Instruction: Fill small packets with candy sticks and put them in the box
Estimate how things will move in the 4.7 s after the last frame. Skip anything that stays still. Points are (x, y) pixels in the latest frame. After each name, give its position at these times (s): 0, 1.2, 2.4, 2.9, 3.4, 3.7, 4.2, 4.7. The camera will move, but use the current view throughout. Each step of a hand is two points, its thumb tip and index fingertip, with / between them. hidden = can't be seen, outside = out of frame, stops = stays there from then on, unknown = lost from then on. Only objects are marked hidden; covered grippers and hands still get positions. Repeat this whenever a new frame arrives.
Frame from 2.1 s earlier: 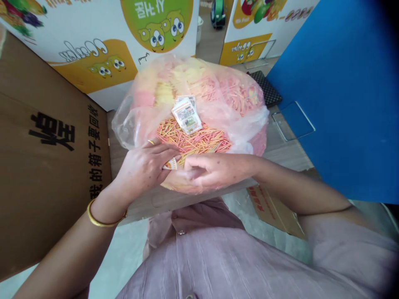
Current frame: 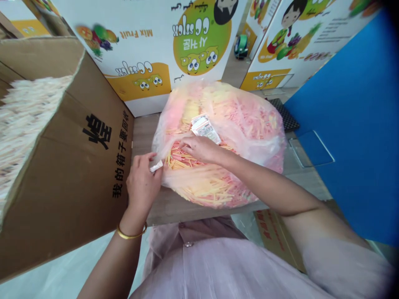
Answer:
small printed candy packet: (156, 166) (184, 168) (148, 154) (182, 156) (187, 154) (189, 152) (197, 153) (197, 156)
small bunch of candy sticks: hidden hidden hidden (198, 142) (203, 143) (205, 152) (220, 140) (202, 147)
left hand: (161, 163)/(156, 158) (178, 156)/(179, 152) (148, 157)/(151, 153) (182, 156)/(185, 153) (187, 156)/(189, 153) (188, 157)/(190, 157) (192, 159)/(193, 158) (194, 158)/(197, 157)
right hand: (183, 148)/(180, 149) (188, 160)/(193, 165) (183, 163)/(181, 162) (196, 149)/(191, 147) (193, 147)/(195, 146) (196, 152)/(196, 144) (220, 116)/(215, 140) (198, 133)/(189, 151)

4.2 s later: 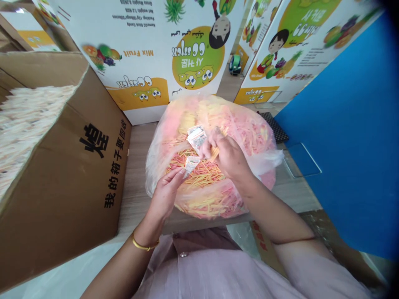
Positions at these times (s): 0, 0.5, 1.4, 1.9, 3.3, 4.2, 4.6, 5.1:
small printed candy packet: (191, 164) (191, 167) (195, 169) (192, 169) hidden hidden (227, 139) (227, 139)
small printed candy packet: (198, 140) (198, 140) (198, 140) (198, 140) (204, 144) (204, 144) (156, 156) (137, 160)
small bunch of candy sticks: (213, 154) (196, 159) (195, 172) (192, 173) hidden hidden (227, 142) (227, 142)
left hand: (187, 170)/(188, 168) (189, 169)/(191, 168) (191, 170)/(193, 169) (195, 174)/(194, 167) (184, 172)/(185, 170) (180, 168)/(181, 162) (160, 160)/(162, 153) (139, 161)/(140, 156)
right hand: (212, 132)/(208, 153) (192, 146)/(183, 162) (192, 155)/(179, 153) (190, 156)/(179, 155) (209, 138)/(211, 140) (208, 137)/(212, 137) (193, 155)/(196, 158) (180, 165)/(179, 167)

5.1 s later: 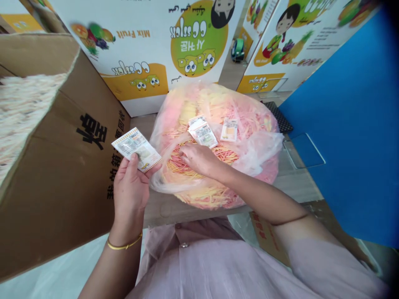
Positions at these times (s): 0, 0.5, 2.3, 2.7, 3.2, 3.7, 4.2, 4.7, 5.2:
small printed candy packet: (137, 149) (150, 155) (177, 151) (181, 149) (186, 149) (193, 151) (192, 149) (190, 152) (232, 130)
small bunch of candy sticks: hidden hidden hidden (206, 131) (195, 150) (202, 138) (195, 143) (189, 157) (231, 133)
left hand: (139, 151)/(140, 146) (151, 155)/(153, 151) (176, 154)/(181, 152) (180, 156)/(184, 154) (184, 156)/(186, 154) (187, 157)/(190, 154) (187, 156)/(190, 155) (193, 159)/(193, 153) (189, 159)/(191, 154)
right hand: (181, 157)/(180, 159) (172, 148)/(166, 149) unknown

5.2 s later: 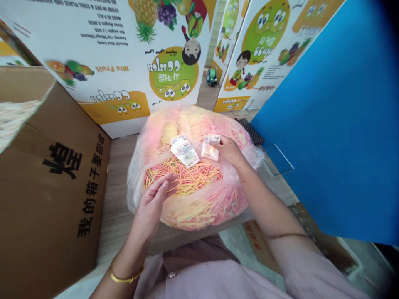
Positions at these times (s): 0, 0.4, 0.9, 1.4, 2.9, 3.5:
small printed candy packet: (185, 152) (185, 152) (182, 153) (124, 182) (102, 181) (109, 183)
left hand: (169, 181)/(172, 175) (167, 186)/(169, 178) (163, 185)/(166, 179) (130, 179)/(133, 172) (107, 181)/(112, 178) (115, 183)/(120, 177)
right hand: (209, 143)/(208, 143) (201, 143)/(202, 145) (198, 143)/(199, 147) (172, 169)/(173, 174) (164, 165)/(165, 167) (161, 173)/(161, 168)

